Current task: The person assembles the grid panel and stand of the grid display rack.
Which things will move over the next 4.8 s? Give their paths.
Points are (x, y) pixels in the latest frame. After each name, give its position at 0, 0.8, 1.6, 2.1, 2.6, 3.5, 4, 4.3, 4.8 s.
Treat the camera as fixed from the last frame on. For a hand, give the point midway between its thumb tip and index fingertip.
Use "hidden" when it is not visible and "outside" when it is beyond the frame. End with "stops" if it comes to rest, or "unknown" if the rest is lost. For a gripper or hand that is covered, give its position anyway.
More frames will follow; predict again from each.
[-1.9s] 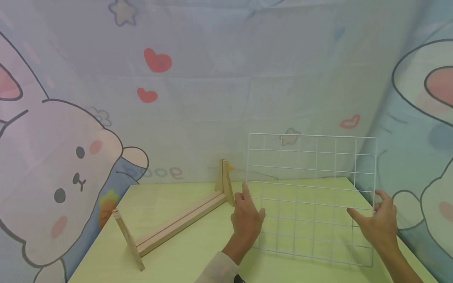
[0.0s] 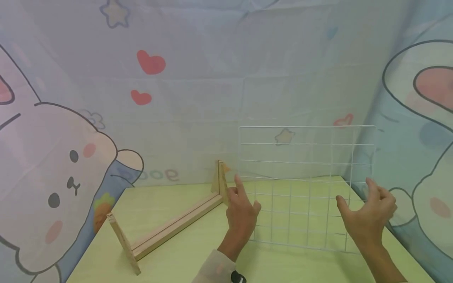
white wire grid panel: (303, 190) (307, 191) (309, 191) (310, 189) (315, 186) (319, 184) (321, 184) stops
left hand: (243, 185) (245, 184) (246, 184) (247, 184) (240, 186) (164, 186) (127, 205) (123, 211) (122, 214)
right hand: (342, 185) (305, 189) (308, 188) (309, 186) (313, 184) (318, 183) stops

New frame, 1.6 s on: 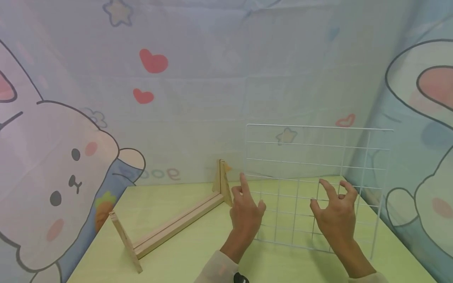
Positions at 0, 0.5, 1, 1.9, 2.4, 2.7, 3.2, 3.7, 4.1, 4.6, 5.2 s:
white wire grid panel: (311, 191) (312, 188) (317, 185) (321, 183) (323, 183) (324, 183) (325, 183) (324, 182) (324, 182) (323, 182) (320, 181)
wooden rack stand: (180, 225) (180, 225) (180, 225) (180, 225) (180, 225) (180, 225) (180, 225) (180, 225) (186, 224) (196, 222) (209, 220)
left hand: (248, 184) (249, 184) (241, 185) (166, 185) (129, 204) (125, 210) (124, 213) (124, 213) (131, 210) (141, 204) (156, 199)
right hand: (310, 188) (311, 186) (315, 184) (320, 182) (321, 182) (322, 182) (323, 182) (321, 182) (321, 182) stops

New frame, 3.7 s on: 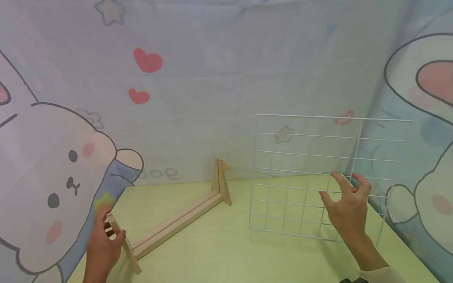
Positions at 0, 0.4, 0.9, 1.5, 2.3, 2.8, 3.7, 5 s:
white wire grid panel: (323, 180) (323, 180) (321, 181) (319, 179) (317, 179) (317, 179) (316, 179) (298, 152)
wooden rack stand: (178, 225) (185, 225) (194, 222) (207, 219) (227, 223) (242, 225) (252, 228) (251, 227)
left hand: (122, 214) (128, 211) (139, 204) (154, 200) (173, 194) (187, 191) (197, 191) (197, 191)
right hand: (320, 180) (319, 180) (318, 180) (316, 180) (315, 180) (315, 180) (314, 179) (299, 157)

